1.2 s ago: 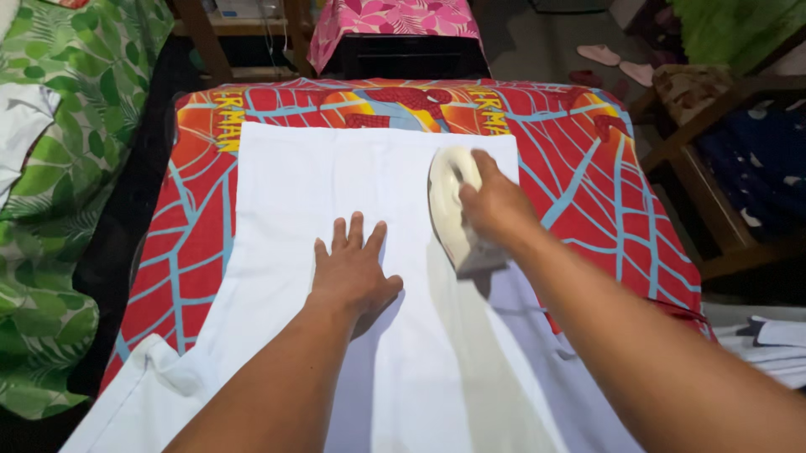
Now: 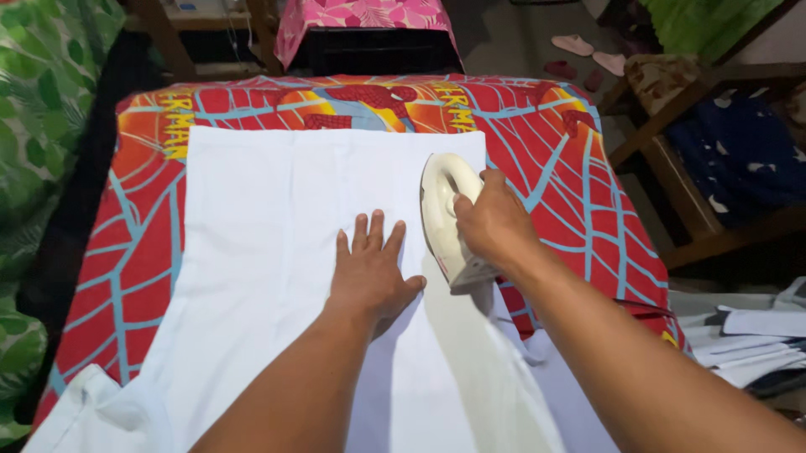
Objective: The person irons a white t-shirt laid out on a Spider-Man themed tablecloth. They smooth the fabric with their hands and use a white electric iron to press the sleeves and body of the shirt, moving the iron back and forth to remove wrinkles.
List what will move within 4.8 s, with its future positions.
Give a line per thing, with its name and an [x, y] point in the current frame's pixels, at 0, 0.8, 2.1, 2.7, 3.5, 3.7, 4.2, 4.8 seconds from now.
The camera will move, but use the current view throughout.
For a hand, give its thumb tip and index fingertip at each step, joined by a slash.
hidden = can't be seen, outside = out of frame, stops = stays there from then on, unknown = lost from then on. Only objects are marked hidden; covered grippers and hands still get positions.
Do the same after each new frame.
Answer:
white electric iron: [455, 223] [487, 203] [486, 209] [489, 207] [430, 180] [445, 170] [392, 147] [361, 149]
left hand: [423, 284]/[398, 223] [427, 270]/[413, 261] [413, 239]/[389, 192] [459, 290]/[447, 242] [423, 245]/[398, 196] [420, 248]/[398, 196] [417, 243]/[396, 190] [353, 230]/[330, 181]
right hand: [458, 197]/[488, 173] [494, 181]/[513, 153] [489, 191]/[495, 163] [494, 184]/[505, 146] [441, 169]/[430, 134] [452, 160]/[444, 118] [400, 139]/[394, 102] [370, 141]/[355, 104]

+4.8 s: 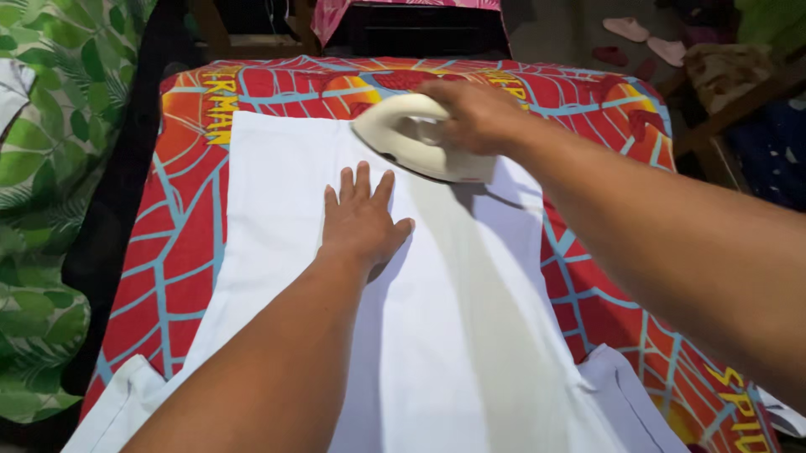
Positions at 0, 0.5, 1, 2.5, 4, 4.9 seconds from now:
white electric iron: [423, 140] [386, 144] [341, 150] [275, 194] [266, 372] [302, 314]
left hand: [409, 225]/[386, 171] [370, 212]/[331, 163] [320, 218]/[279, 174] [260, 266]/[222, 221] [223, 350]/[183, 310] [228, 356]/[186, 318]
right hand: [435, 132]/[420, 90] [388, 135]/[379, 94] [345, 139]/[331, 95] [260, 174]/[259, 118] [283, 366]/[264, 294] [304, 316]/[302, 240]

